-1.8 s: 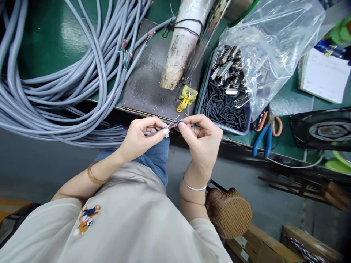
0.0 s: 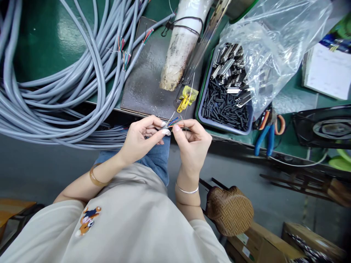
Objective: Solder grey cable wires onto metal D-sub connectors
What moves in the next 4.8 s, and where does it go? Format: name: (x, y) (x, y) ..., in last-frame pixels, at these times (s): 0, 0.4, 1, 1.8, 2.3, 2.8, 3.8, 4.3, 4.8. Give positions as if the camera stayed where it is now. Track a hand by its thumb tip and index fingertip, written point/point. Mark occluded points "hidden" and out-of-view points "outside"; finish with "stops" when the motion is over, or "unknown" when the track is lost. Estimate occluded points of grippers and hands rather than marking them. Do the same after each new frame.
thin solder wire: (190, 95) (189, 99) (191, 95) (192, 92) (189, 96) (188, 100) (188, 100) (192, 102) (183, 109)
left hand: (175, 135)/(164, 130) (171, 132)/(167, 132) (172, 133)/(167, 132) (170, 129)/(163, 129) (169, 132)/(167, 132) (167, 133)/(172, 132) (169, 135)/(170, 133) (175, 135)/(171, 132) (176, 131)/(175, 131)

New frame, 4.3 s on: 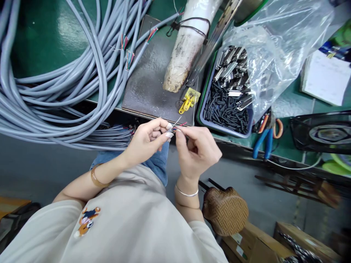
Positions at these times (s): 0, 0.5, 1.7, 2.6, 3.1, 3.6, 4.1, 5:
grey cable with coloured wire ends: (171, 130) (174, 130) (165, 131) (165, 129) (163, 128) (165, 130) (166, 132) (164, 130)
thin solder wire: (195, 104) (186, 110) (206, 104) (196, 111) (194, 112) stops
left hand: (177, 137)/(173, 134) (178, 132)/(177, 133) (174, 134)/(163, 135) (173, 130)/(162, 132) (171, 129)/(158, 132) (174, 133)/(160, 134) (169, 135)/(161, 138) (171, 132)/(161, 136)
right hand: (177, 131)/(174, 128) (181, 130)/(180, 134) (221, 128)/(205, 140) (198, 134)/(189, 130) (181, 138)/(176, 129) (174, 136)/(175, 131) (173, 138)/(175, 143) (175, 141)/(175, 128)

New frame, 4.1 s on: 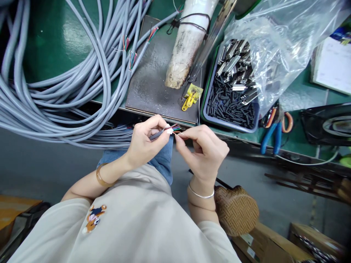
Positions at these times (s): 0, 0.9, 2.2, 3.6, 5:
thin solder wire: (199, 108) (197, 110) (193, 107) (194, 105) (189, 106)
left hand: (173, 132)/(165, 135) (174, 129)/(164, 133) (176, 130)/(162, 136) (182, 140)/(172, 138) (180, 139)/(166, 139)
right hand: (177, 135)/(178, 140) (179, 137)/(179, 125) (183, 135)/(185, 139) (183, 137)/(187, 142) (174, 134)/(173, 133)

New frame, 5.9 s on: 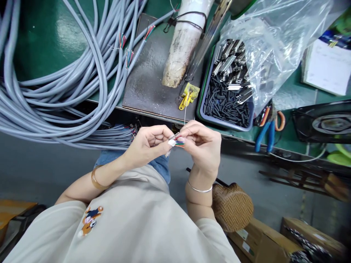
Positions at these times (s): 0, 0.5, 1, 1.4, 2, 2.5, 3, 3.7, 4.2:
grey cable with coloured wire ends: (173, 141) (169, 138) (167, 129) (167, 132) (159, 131) (167, 145) (185, 157) (154, 117) (168, 122)
thin solder wire: (186, 110) (193, 109) (197, 108) (189, 107) (192, 107) hidden hidden (203, 57) (203, 57)
left hand: (184, 149)/(173, 146) (174, 143)/(167, 144) (173, 130)/(163, 136) (177, 136)/(163, 139) (163, 131)/(156, 137) (168, 141)/(159, 146) (184, 153)/(179, 162) (160, 120)/(151, 121) (176, 125)/(167, 127)
right hand: (173, 137)/(174, 138) (170, 139)/(171, 140) (200, 127)/(190, 134) (168, 133)/(171, 137) (174, 134)/(173, 134) (207, 141)/(195, 152) (241, 116)/(242, 116) (235, 86)/(233, 88) (229, 118)/(238, 127)

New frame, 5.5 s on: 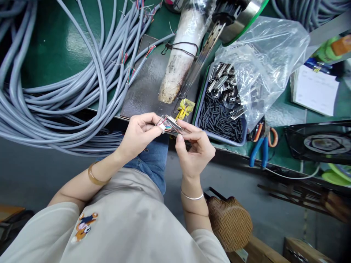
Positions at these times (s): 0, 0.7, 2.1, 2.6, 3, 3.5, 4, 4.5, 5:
grey cable with coloured wire ends: (162, 126) (166, 118) (166, 116) (165, 117) (166, 120) (165, 118) stops
metal D-sub connector: (174, 125) (176, 115) (176, 115) (175, 117) (173, 117) (174, 115) stops
left hand: (166, 129)/(163, 132) (170, 120)/(162, 124) (169, 119)/(161, 124) (168, 121)/(161, 126) (170, 123)/(167, 127) (167, 122)/(165, 124) (166, 119)/(163, 123) stops
right hand: (178, 136)/(180, 141) (181, 126)/(182, 132) (178, 124)/(179, 129) (177, 127)/(178, 132) (180, 124)/(182, 127) (179, 125)/(181, 131) (179, 123)/(180, 129) (176, 124)/(178, 130) (176, 122)/(178, 127)

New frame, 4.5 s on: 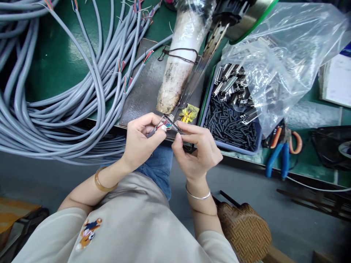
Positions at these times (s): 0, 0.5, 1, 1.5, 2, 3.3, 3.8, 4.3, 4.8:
grey cable with coloured wire ends: (162, 126) (164, 126) (162, 128) (162, 131) (165, 127) (164, 134) (163, 127) stops
left hand: (165, 130)/(164, 134) (167, 129)/(165, 134) (166, 129)/(165, 135) (165, 134)/(163, 138) (167, 129)/(164, 136) (170, 137)/(161, 137) (170, 129)/(160, 132) (173, 127)/(160, 130) (171, 130)/(160, 132)
right hand: (176, 134)/(178, 141) (177, 131)/(179, 138) (172, 135)/(172, 142) (199, 143)/(209, 136) (178, 135)/(178, 139) (178, 136)/(179, 141) (177, 134)/(179, 139) (176, 132)/(177, 136) (174, 134)/(174, 138)

